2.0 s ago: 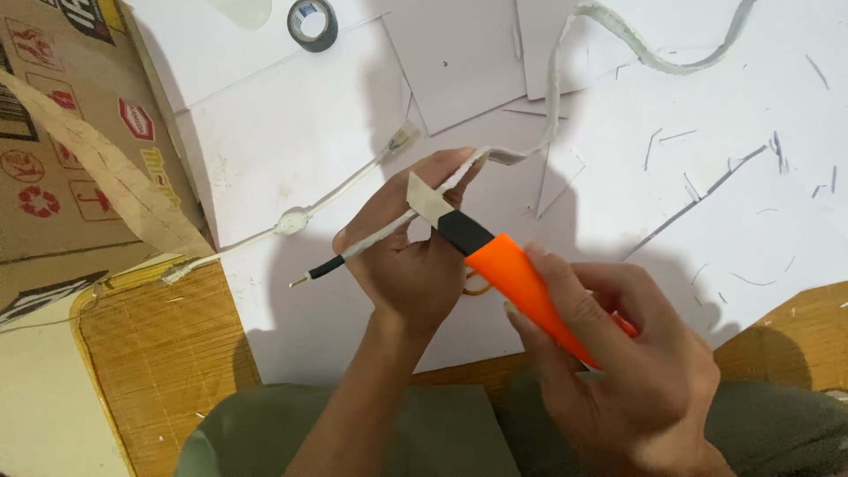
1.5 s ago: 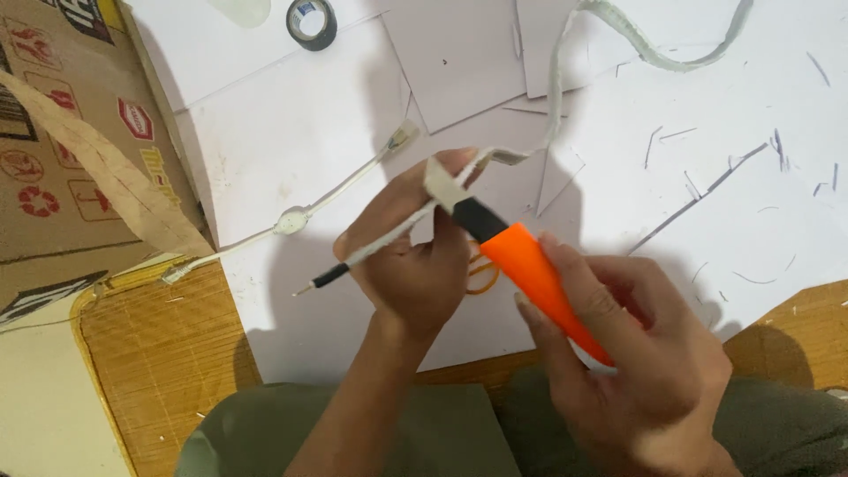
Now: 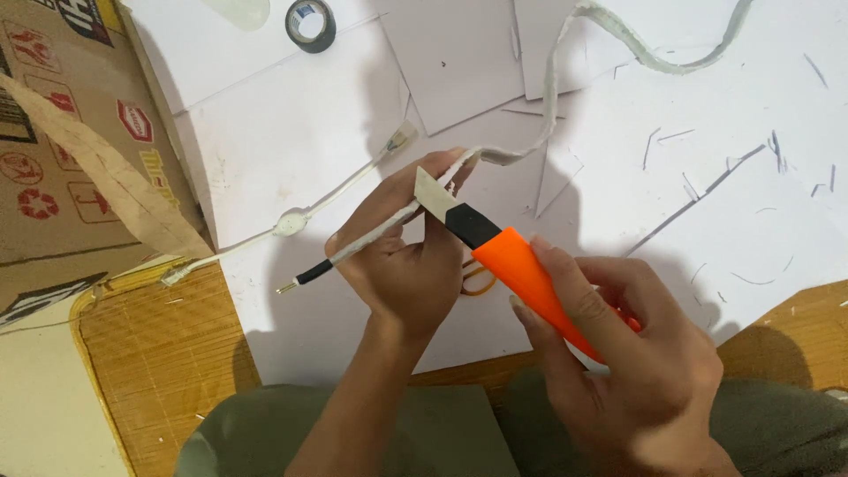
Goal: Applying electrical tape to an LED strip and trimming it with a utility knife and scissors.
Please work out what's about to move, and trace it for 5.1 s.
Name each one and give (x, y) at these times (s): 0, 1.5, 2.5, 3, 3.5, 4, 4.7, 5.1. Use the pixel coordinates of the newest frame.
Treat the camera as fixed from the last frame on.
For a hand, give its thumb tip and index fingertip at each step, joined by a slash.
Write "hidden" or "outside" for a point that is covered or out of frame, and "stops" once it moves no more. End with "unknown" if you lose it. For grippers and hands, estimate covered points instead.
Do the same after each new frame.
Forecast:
orange and black utility knife: (517, 266) (506, 274) (516, 267) (515, 270) (530, 259) (515, 269) (579, 226) (706, 204)
white LED strip with black-taped end: (550, 114) (549, 118) (545, 115) (543, 115) (541, 120) (552, 122) (567, 121) (621, 184)
left hand: (459, 182)/(450, 154) (461, 178)/(455, 157) (453, 185)/(452, 157) (451, 182)/(449, 155) (454, 190)/(452, 160) (460, 191)/(455, 163) (459, 181)/(448, 156) (484, 244)/(486, 223)
right hand: (534, 303)/(548, 245) (526, 307)/(540, 253) (536, 305)/(544, 248) (535, 311)/(543, 252) (542, 299)/(555, 238) (534, 309)/(540, 249) (602, 267)/(574, 259) (660, 212)/(634, 227)

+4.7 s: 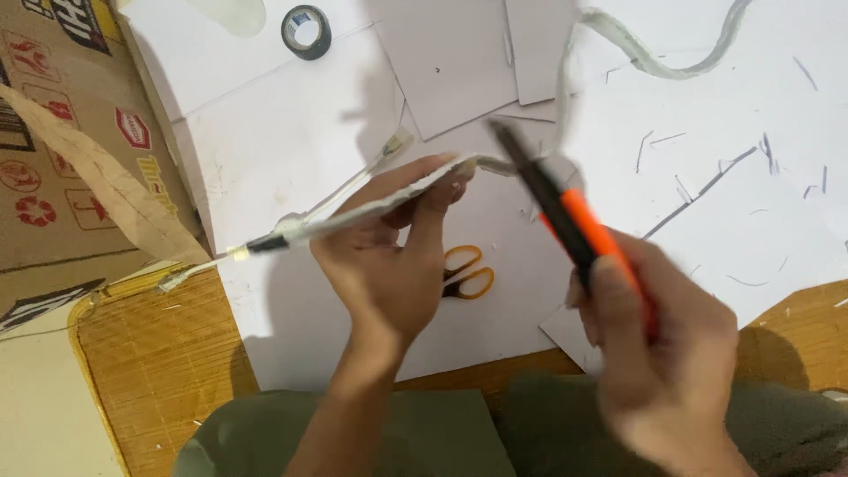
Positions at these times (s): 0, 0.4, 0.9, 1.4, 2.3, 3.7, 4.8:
orange and black utility knife: (576, 228) (702, 205) outside hidden hidden (769, 469) (694, 466)
white LED strip with black-taped end: (563, 125) (616, 186) (705, 232) outside hidden outside outside
left hand: (457, 184)/(447, 160) (482, 246)/(484, 225) (487, 208)/(549, 227) (778, 341)/outside unknown
right hand: (600, 268)/(573, 260) (657, 213)/(631, 228) (742, 160)/(752, 192) unknown

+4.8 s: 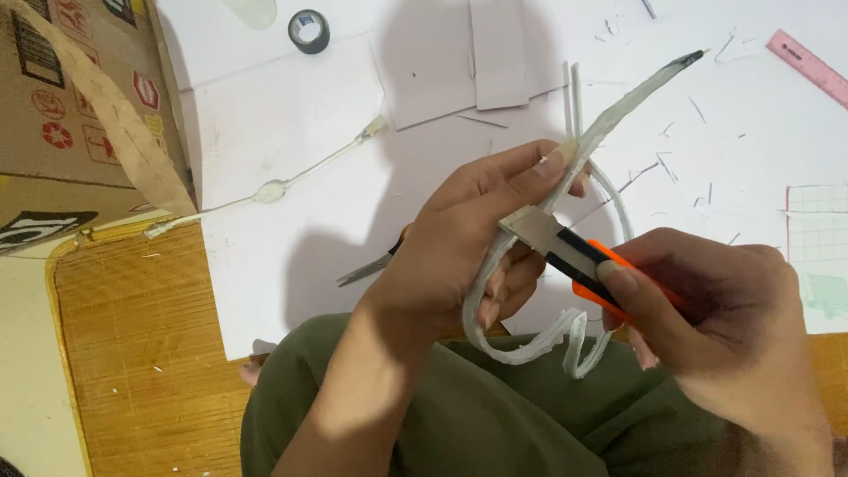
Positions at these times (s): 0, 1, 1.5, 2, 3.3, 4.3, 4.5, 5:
orange and black utility knife: (596, 268) (576, 264) (565, 264) (563, 261) (555, 253) (544, 264) (540, 259) (560, 245)
white LED strip with black-taped end: (493, 351) (493, 333) (488, 336) (490, 330) (493, 328) (469, 306) (469, 308) (496, 250)
left hand: (540, 160)/(576, 192) (529, 153)/(556, 183) (526, 155)/(554, 187) (525, 154)/(552, 184) (522, 152)/(554, 181) (488, 131)/(524, 150) (487, 131)/(524, 150) (363, 94)/(419, 82)
right hand: (608, 277)/(595, 286) (592, 269)/(576, 276) (576, 270)/(568, 261) (578, 269)/(562, 268) (567, 257)/(553, 247) (555, 269)/(543, 269) (552, 267)/(541, 259) (527, 277)/(521, 270)

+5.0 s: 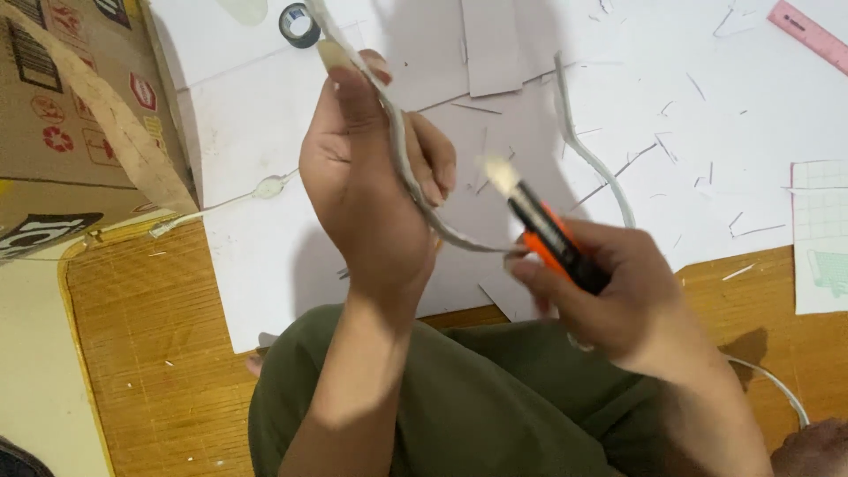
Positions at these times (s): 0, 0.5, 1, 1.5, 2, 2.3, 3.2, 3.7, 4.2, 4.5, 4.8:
orange and black utility knife: (554, 241) (728, 213) (674, 206) (603, 232) (606, 223) (594, 221) (591, 216) (582, 217) (576, 215) (563, 224) (569, 220)
white LED strip with black-taped end: (488, 248) (612, 240) (611, 138) (594, 123) (593, 115) (592, 117) (588, 108) (587, 114) (585, 104) (576, 96) (581, 101)
left hand: (344, 94)/(404, 80) (533, 164)/(552, 225) (523, 163)/(539, 212) (508, 166)/(525, 207) (503, 172)/(529, 200) (504, 170)/(528, 202) (501, 166)/(531, 199) (497, 163)/(509, 197) (505, 148)/(501, 192) (498, 153)/(488, 190) (503, 149)/(494, 195)
right hand: (522, 274)/(516, 266) (645, 209)/(680, 161) (665, 226)/(659, 177) (607, 254)/(582, 266) (603, 242)/(582, 272) (594, 242)/(570, 258) (589, 238)/(567, 238) (578, 237)/(568, 240) (573, 236)/(560, 244) (561, 246)/(553, 242) (570, 242)/(561, 243)

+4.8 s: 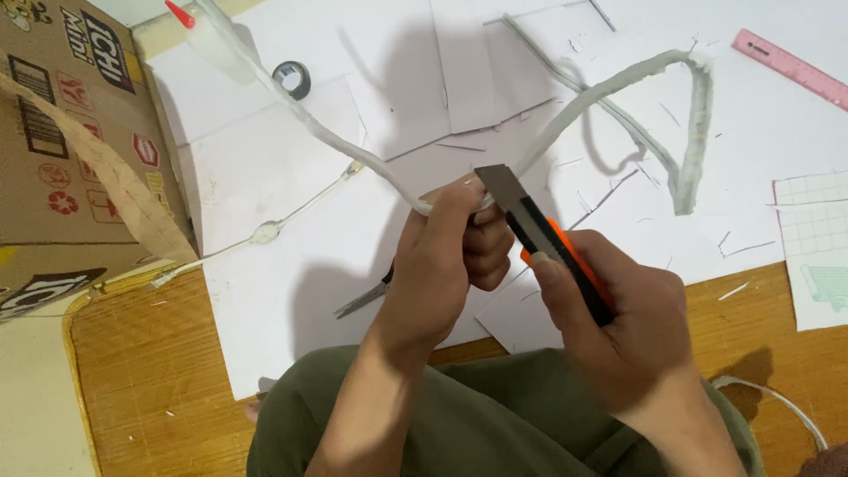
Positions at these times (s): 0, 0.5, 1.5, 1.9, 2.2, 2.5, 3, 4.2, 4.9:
orange and black utility knife: (546, 246) (549, 243) (547, 239) (542, 240) (566, 244) (546, 245) (537, 256) (522, 253) (530, 252)
white LED strip with black-taped end: (542, 142) (536, 143) (538, 139) (527, 135) (514, 141) (513, 151) (490, 151) (478, 147) (495, 149)
left hand: (475, 187)/(470, 230) (474, 187)/(477, 229) (481, 192)/(485, 230) (475, 186)/(477, 223) (464, 181)/(471, 221) (459, 186)/(484, 227) (448, 190)/(466, 239) (435, 188)/(458, 238) (448, 203)/(477, 248)
right hand: (548, 267)/(540, 268) (549, 263)/(546, 255) (539, 259)/(529, 262) (542, 257)/(533, 254) (547, 261)/(557, 236) (567, 256)/(538, 227) (536, 258)/(535, 213) (518, 261)/(524, 219) (524, 256)/(538, 212)

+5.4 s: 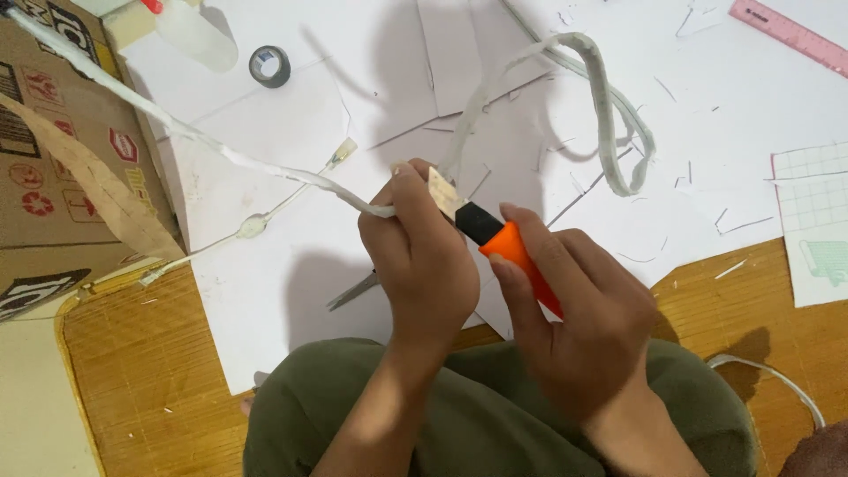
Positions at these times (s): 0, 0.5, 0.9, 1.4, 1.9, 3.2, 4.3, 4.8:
orange and black utility knife: (505, 245) (506, 243) (509, 236) (538, 224) (562, 264) (503, 266) stops
white LED strip with black-taped end: (462, 130) (468, 133) (469, 131) (490, 126) (502, 137) (498, 150) (497, 147) (514, 157)
left hand: (408, 174)/(455, 197) (416, 178)/(454, 242) (413, 173)/(451, 231) (425, 170)/(453, 220) (440, 181)/(461, 227) (432, 183)/(455, 252) (429, 180)/(474, 235) (446, 182)/(469, 254)
right hand: (497, 253)/(514, 205) (498, 250)/(515, 203) (501, 244)/(515, 197) (544, 235)/(541, 196) (606, 216)/(534, 296) (532, 246)/(505, 332) (531, 244)/(499, 327) (534, 241)/(499, 323)

